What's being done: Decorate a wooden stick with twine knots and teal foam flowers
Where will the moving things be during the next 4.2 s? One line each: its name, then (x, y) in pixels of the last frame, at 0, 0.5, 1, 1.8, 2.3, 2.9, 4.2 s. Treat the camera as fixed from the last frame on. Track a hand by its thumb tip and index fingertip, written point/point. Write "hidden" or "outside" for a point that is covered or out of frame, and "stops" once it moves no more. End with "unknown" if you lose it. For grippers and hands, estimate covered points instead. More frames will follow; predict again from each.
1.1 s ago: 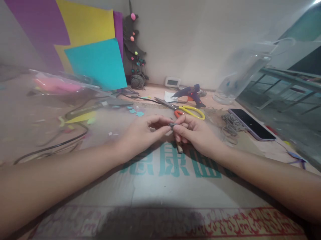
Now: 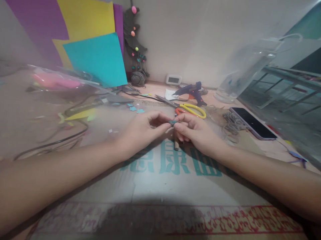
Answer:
left hand: (173, 125)/(173, 125) (173, 124)/(172, 129) (173, 121)/(170, 131) (169, 121)/(167, 132) (172, 123)/(168, 130) (173, 124)/(169, 130) (171, 128)/(168, 133)

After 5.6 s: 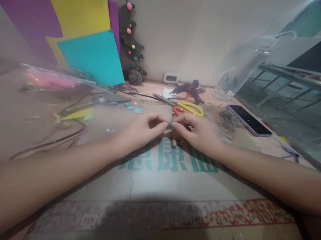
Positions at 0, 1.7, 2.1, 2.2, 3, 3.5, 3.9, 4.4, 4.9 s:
teal foam flower: (170, 125) (170, 121) (169, 120) (170, 120) (165, 117) stops
blue hot glue gun: (188, 88) (189, 89) (207, 75) (213, 71) (203, 113) (201, 124) stops
left hand: (169, 124)/(167, 130) (169, 124)/(165, 128) (168, 123)/(165, 127) (168, 123)/(164, 127) (163, 120)/(161, 125) (162, 123)/(160, 125) stops
right hand: (171, 124)/(174, 129) (193, 100)/(194, 91) unknown

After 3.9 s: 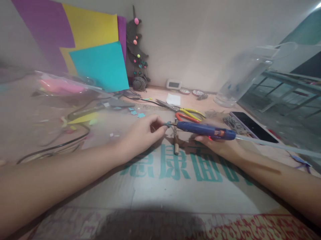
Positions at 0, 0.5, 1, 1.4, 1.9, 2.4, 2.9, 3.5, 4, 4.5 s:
blue hot glue gun: (205, 131) (204, 131) (203, 132) (204, 131) (204, 130) (204, 130) (205, 130) (204, 132) (204, 130) (224, 109)
right hand: (192, 135)/(197, 135) (190, 135)/(197, 135) (190, 136)/(197, 136) (190, 135)/(198, 136) (191, 133)/(199, 134) (191, 134)/(199, 136) (191, 134)/(198, 135) (190, 136)/(198, 136) (191, 134)/(199, 134) (210, 114)/(201, 119)

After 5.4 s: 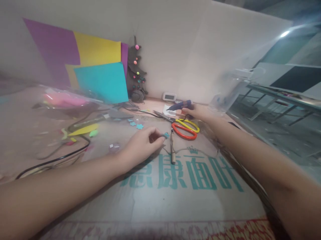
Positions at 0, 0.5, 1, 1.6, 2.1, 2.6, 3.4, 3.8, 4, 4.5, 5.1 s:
teal foam flower: (166, 135) (166, 134) (166, 134) (166, 133) (167, 135) (167, 136) (171, 142) stops
left hand: (164, 139)/(161, 143) (165, 138)/(161, 143) (164, 137)/(162, 142) (164, 136)/(161, 141) (164, 139)/(163, 142) (164, 140)/(162, 143) (168, 144)/(167, 149) (168, 142)/(170, 145) (170, 142)/(173, 144) (168, 141)/(169, 147) (168, 140)/(169, 147)
right hand: (182, 110)/(184, 111) (195, 125)/(184, 125) unknown

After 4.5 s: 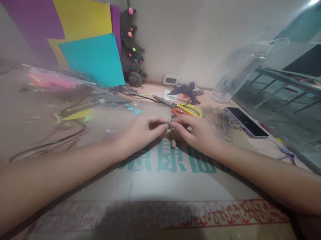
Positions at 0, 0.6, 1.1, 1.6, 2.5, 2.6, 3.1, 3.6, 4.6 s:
right hand: (173, 123)/(173, 129) (174, 124)/(176, 128) (169, 126)/(171, 122) (169, 124)/(174, 127) (169, 124)/(171, 123) (169, 124)/(170, 123) (171, 124)/(172, 124) stops

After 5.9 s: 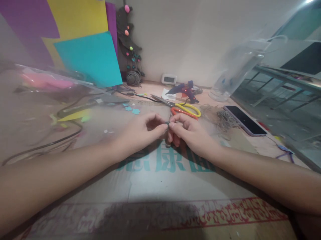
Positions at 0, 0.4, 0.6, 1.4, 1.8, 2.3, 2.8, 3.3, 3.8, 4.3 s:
left hand: (168, 125)/(166, 130) (167, 126)/(165, 132) (167, 127)/(168, 129) (166, 127)/(165, 131) (166, 126)/(164, 132) (172, 129)/(171, 131) (168, 124)/(167, 131) (168, 124)/(166, 129) (169, 127)/(173, 121) (171, 128)/(171, 126)

